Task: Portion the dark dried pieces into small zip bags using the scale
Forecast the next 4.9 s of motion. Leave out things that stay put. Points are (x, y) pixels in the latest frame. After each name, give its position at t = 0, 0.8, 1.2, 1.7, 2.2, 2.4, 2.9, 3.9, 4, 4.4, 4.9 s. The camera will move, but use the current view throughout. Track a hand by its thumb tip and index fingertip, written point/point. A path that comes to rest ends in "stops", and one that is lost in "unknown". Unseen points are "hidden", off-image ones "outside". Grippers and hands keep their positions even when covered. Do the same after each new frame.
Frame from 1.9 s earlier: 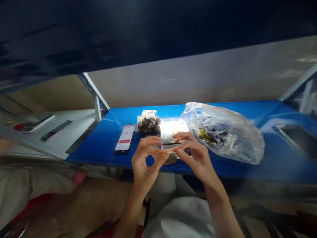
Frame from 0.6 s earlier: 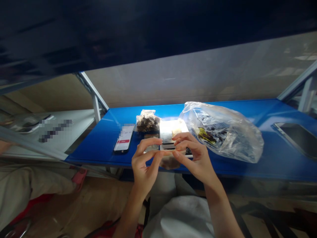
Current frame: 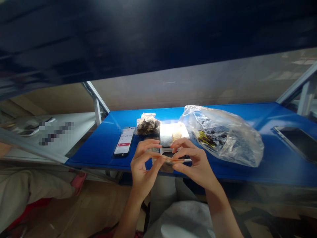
small zip bag of dark dried pieces: (167, 165) (169, 163) (170, 161) (172, 161) (172, 161) (172, 158) (174, 159) (177, 162) stops
left hand: (162, 154)/(164, 159) (166, 156)/(167, 158) (167, 154)/(167, 164) (176, 157)/(178, 154) (175, 157)/(176, 153) (172, 154)/(176, 148) (172, 157)/(173, 150) (172, 161)/(172, 153) (180, 168)/(175, 153) (172, 156)/(173, 159) (178, 160)/(173, 155)
right hand: (171, 164)/(171, 163) (175, 157)/(177, 161) (178, 152)/(178, 156) (179, 151)/(180, 155) (179, 150)/(184, 156) (179, 149)/(181, 153) (180, 150)/(181, 152) (182, 155)/(185, 157) (183, 153)/(186, 156) (181, 155)/(183, 159) (185, 145)/(183, 153)

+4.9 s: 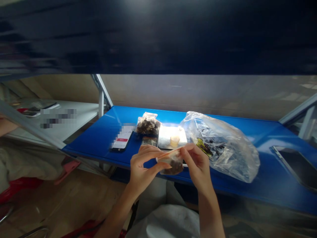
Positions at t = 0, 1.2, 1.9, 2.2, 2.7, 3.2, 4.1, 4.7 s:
small zip bag of dark dried pieces: (171, 163) (149, 107) (152, 118) (150, 119) stops
left hand: (173, 162)/(168, 157) (148, 100)/(144, 104) (153, 112)/(156, 116) (154, 113)/(155, 111) (137, 132)/(139, 132) (144, 137)/(146, 135) (147, 140)/(149, 139) (144, 138)/(150, 141)
right hand: (181, 149)/(178, 157) (179, 146)/(181, 139) (170, 149)/(170, 144) (171, 149)/(170, 145) (205, 154)/(205, 153) (252, 152)/(253, 153) (194, 148)/(194, 160) (193, 152)/(196, 163)

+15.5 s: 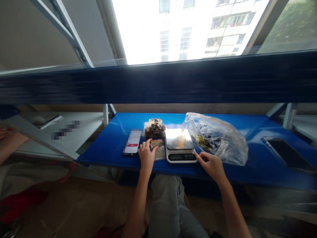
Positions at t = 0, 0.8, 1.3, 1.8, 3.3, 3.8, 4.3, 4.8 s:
left hand: (156, 146)/(152, 139) (152, 143)/(151, 138) (155, 146)/(155, 141) (155, 146)/(155, 140) (160, 154)/(160, 144) (159, 151)/(161, 144) (159, 149)/(162, 142) (159, 148)/(159, 142)

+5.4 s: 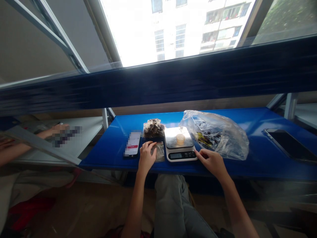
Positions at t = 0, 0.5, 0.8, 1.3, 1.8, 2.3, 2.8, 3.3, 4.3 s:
left hand: (155, 148)/(157, 143) (154, 148)/(156, 143) (154, 148)/(156, 142) (155, 147)/(156, 142) (155, 147)/(156, 144) (153, 147)/(149, 147) (156, 148)/(155, 149) (155, 148)/(156, 146) (155, 148)/(153, 142)

